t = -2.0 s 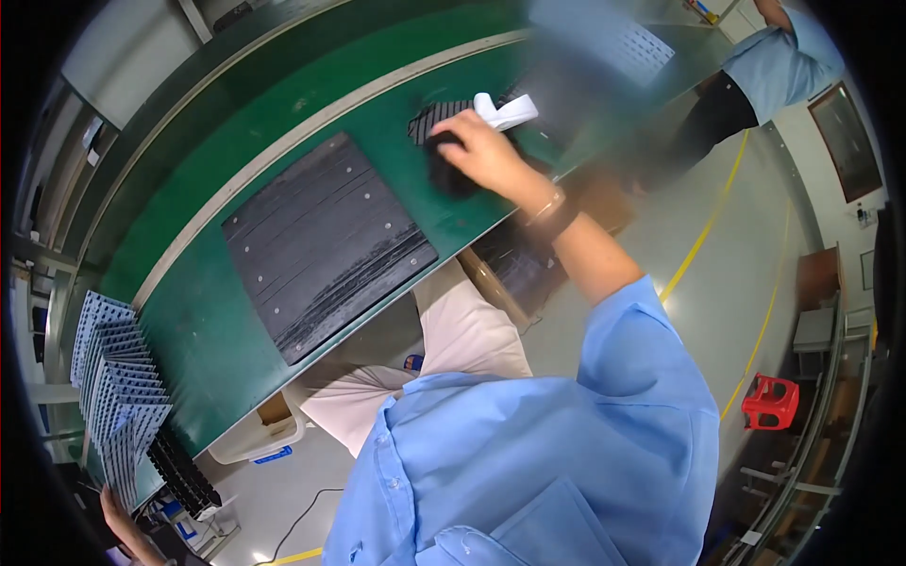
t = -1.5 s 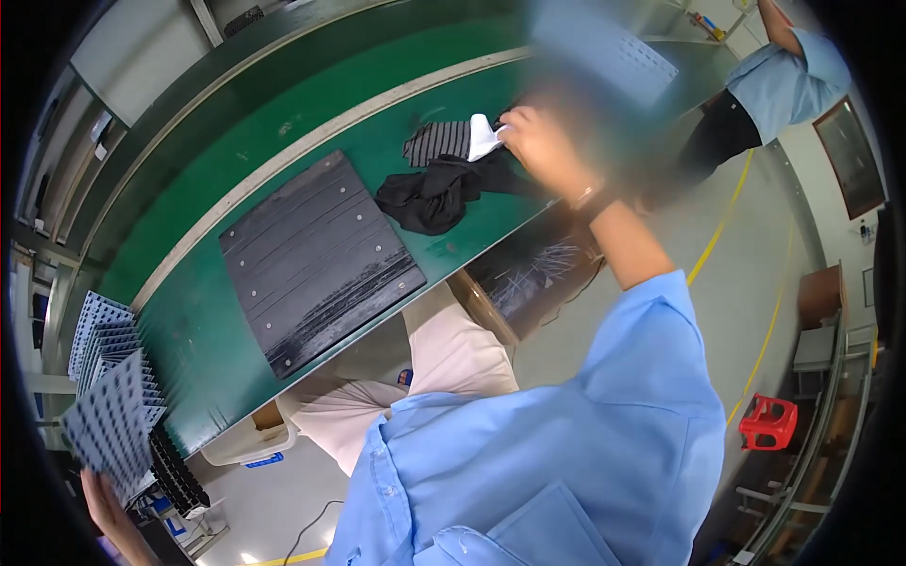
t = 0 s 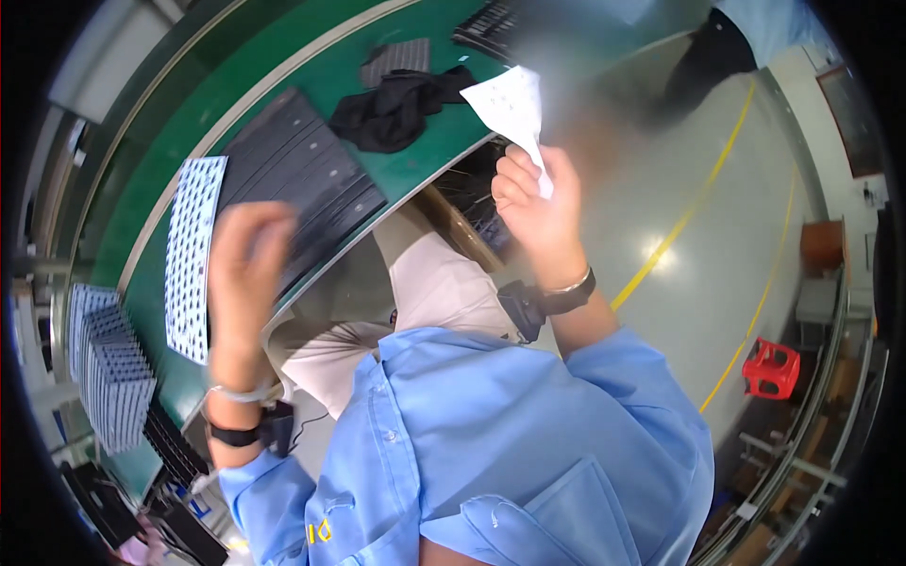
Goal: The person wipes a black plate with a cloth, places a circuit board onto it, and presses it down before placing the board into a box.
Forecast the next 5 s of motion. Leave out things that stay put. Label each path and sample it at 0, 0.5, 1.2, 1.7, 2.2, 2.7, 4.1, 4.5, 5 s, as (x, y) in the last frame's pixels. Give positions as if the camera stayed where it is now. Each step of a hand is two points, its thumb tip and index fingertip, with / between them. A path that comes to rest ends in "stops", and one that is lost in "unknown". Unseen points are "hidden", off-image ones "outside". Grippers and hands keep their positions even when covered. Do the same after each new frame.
white paper slip: (511, 110) (433, 126) (448, 126) (508, 138) (525, 169) (505, 162) (518, 210) (506, 181) (512, 178)
left hand: (270, 229)/(270, 221) (423, 228)/(419, 220) (438, 226)/(437, 217) (484, 216)/(482, 210) (463, 285)/(469, 275) (523, 205)/(533, 180) (509, 203)/(512, 199) (504, 200)/(507, 195) (501, 172)/(501, 179)
right hand: (542, 151)/(541, 163) (466, 159)/(460, 162) (469, 167)/(459, 158) (514, 174)/(507, 167) (537, 167)/(533, 163) (536, 158)/(534, 147) (534, 109)/(518, 79) (527, 108)/(519, 84) (527, 174)/(526, 157)

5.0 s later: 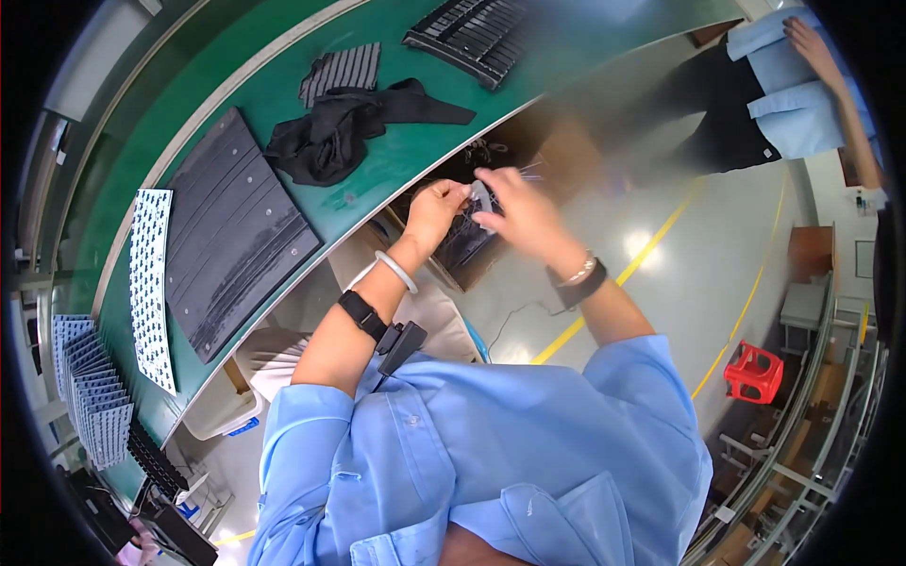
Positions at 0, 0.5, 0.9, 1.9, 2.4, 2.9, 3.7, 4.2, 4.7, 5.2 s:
black and striped cloth: (328, 133) (328, 133) (328, 133) (306, 108) hidden hidden hidden hidden hidden (257, 144)
white paper slip: (478, 198) (481, 217) hidden hidden hidden hidden hidden hidden hidden hidden
pale blue keyboard circuit board: (150, 287) (150, 287) (150, 287) (161, 284) (171, 260) (220, 238) (229, 258) (243, 213) (208, 215) (221, 207)
left hand: (467, 190)/(467, 197) (413, 264)/(420, 256) (299, 360)/(300, 347) (166, 375)/(142, 372) (169, 372)/(140, 374) (148, 342)/(139, 326) (159, 358)/(149, 349) (154, 315)/(151, 298) (134, 308)/(139, 296) (150, 299)/(154, 291)
right hand: (492, 198)/(493, 179) (501, 205)/(503, 199) (521, 198)/(522, 197) (257, 105)/(243, 88) (151, 193)/(158, 184) (267, 189)/(273, 172) (303, 193)/(316, 181) (301, 163)/(303, 148) (258, 142)/(272, 141) (306, 72)/(323, 111)

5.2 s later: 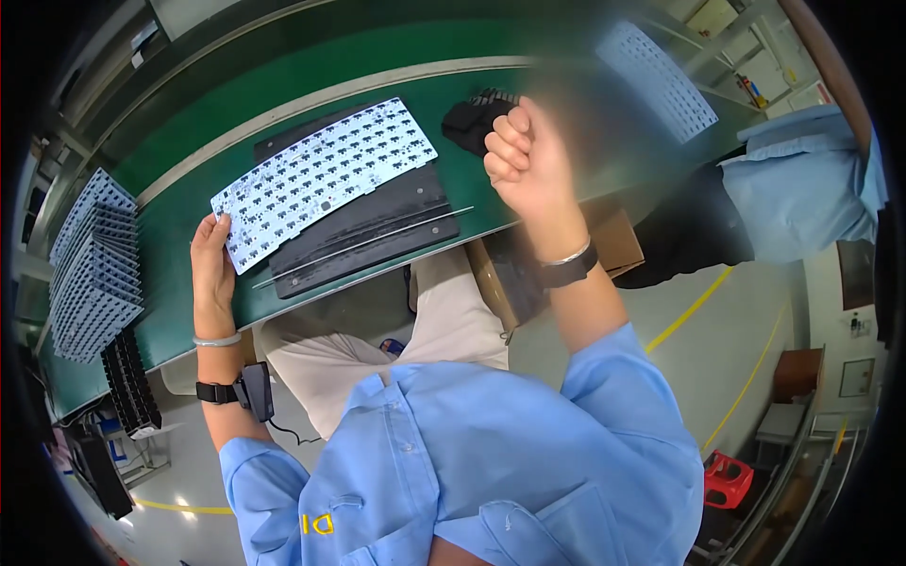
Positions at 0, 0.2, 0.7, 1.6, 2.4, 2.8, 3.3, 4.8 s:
black and striped cloth: (473, 123) (473, 123) (473, 123) (473, 123) hidden hidden hidden (281, 272)
pale blue keyboard circuit board: (323, 174) (319, 177) (318, 179) (309, 182) (324, 204) (315, 210) (319, 199) (182, 192)
thin board edge strip: (364, 242) (364, 242) (434, 215) (666, 275) hidden hidden hidden hidden
left hand: (222, 218)/(228, 213) (221, 218)/(227, 215) (224, 220)/(231, 217) (213, 236)/(207, 218) (222, 251)/(211, 231) (225, 251)/(215, 227) (227, 240)/(228, 225) (163, 281)/(164, 267)
right hand: (522, 101)/(526, 132) (498, 129)/(497, 148) (578, 208)/(580, 207) (736, 313)/(734, 313) (449, 169)/(454, 162) (456, 164)/(458, 158) (444, 155)/(448, 153) (281, 253)/(266, 251)

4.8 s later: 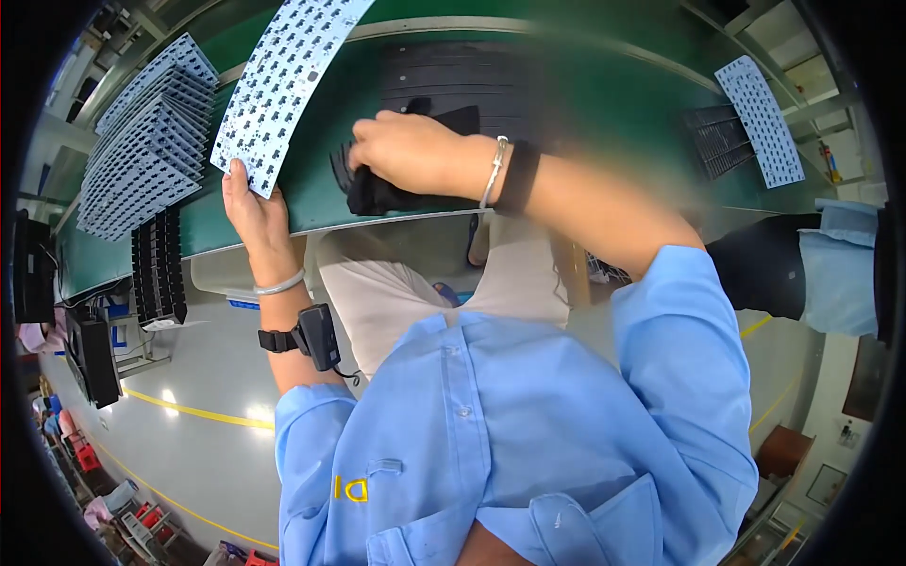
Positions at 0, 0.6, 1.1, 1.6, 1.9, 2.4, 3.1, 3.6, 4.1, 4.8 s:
black and striped cloth: (375, 181) (641, 160) stops
pale blue keyboard circuit board: (280, 78) (351, 72) (606, 96) (787, 134) (774, 126) (766, 122) (762, 115) (763, 120) (764, 120) (753, 123)
left hand: (232, 162)/(237, 149) (246, 153)/(252, 140) (352, 88)/(361, 68) (290, 145)/(286, 129) (285, 160)/(281, 146) (271, 164)/(271, 152) (278, 161)/(281, 153) (274, 163)/(278, 155) (278, 162)/(281, 156) (313, 155)/(311, 148)
right hand: (383, 161)/(366, 156) (654, 163)/(645, 147) (686, 121)/(667, 95) (798, 180)/(801, 175) (787, 169)/(791, 166) (776, 173)/(780, 170) (772, 160)/(773, 164) (777, 165)/(780, 171) (776, 170)/(779, 183) (780, 202)/(775, 193)

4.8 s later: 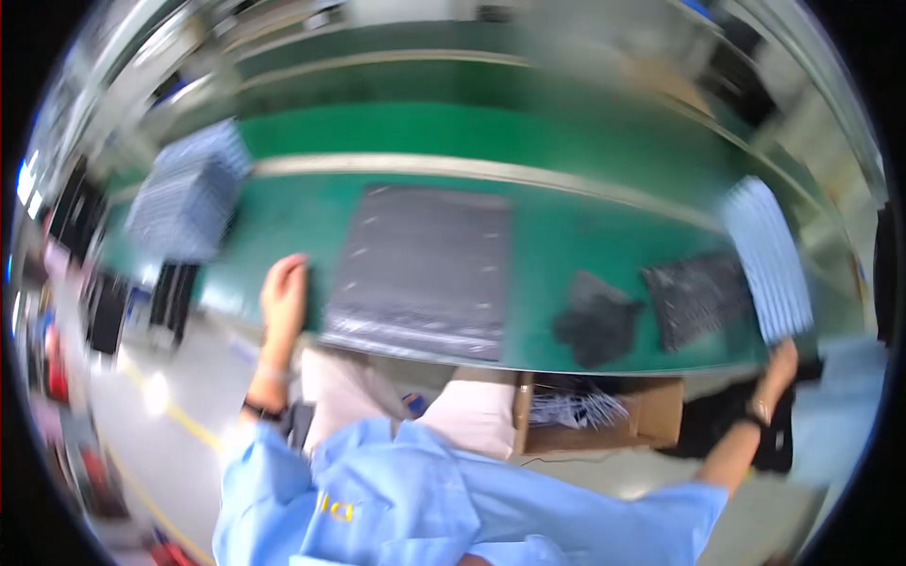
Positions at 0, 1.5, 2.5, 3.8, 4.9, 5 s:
pale blue keyboard circuit board: (769, 259) (711, 246) stops
pale blue keyboard circuit board: (173, 219) (173, 219) (173, 219) (168, 252) (366, 261) (366, 262)
left hand: (300, 270)/(301, 262) (242, 332)/(245, 327) (247, 332)/(244, 328) (143, 336)/(134, 326) (289, 268)/(280, 272) (289, 267)/(280, 271)
right hand: (789, 346)/(785, 336) (252, 275)/(252, 289) (233, 279)/(237, 295) (184, 200)/(194, 195) (483, 274)/(490, 275) (481, 272)/(488, 272)

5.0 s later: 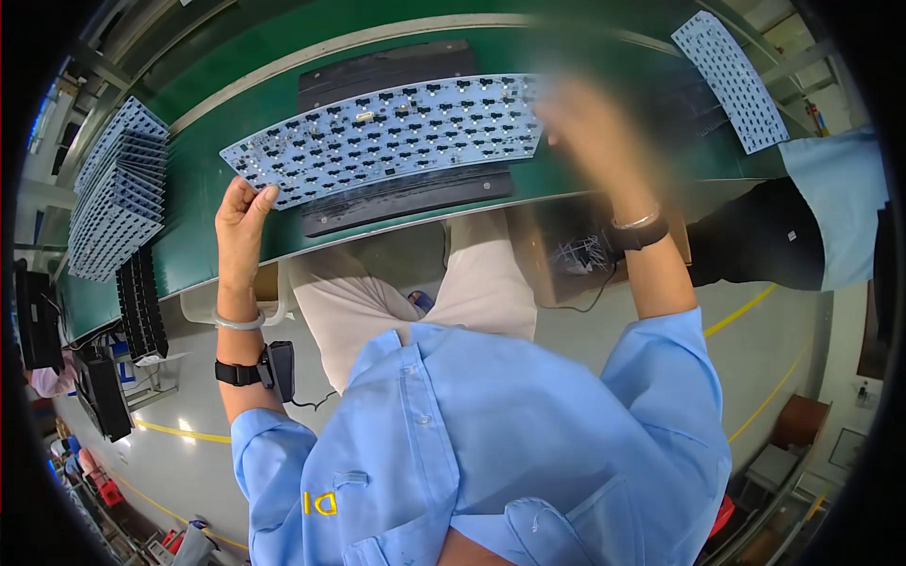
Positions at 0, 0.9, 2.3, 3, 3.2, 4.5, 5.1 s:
pale blue keyboard circuit board: (385, 136) (406, 116) (348, 97) (345, 110) (344, 107) (318, 133) (330, 121)
left hand: (277, 187)/(266, 197) (293, 157)/(295, 153) (210, 179)/(210, 156) (230, 171)/(230, 149) (232, 172)/(231, 150) (244, 172)/(245, 154) (245, 173)/(246, 152)
right hand: (543, 109)/(545, 111) (532, 91)/(529, 92) (752, 239)/(751, 223) (532, 91)/(536, 96) (530, 88)/(530, 91) (537, 94)/(539, 89) (529, 96)/(528, 90)

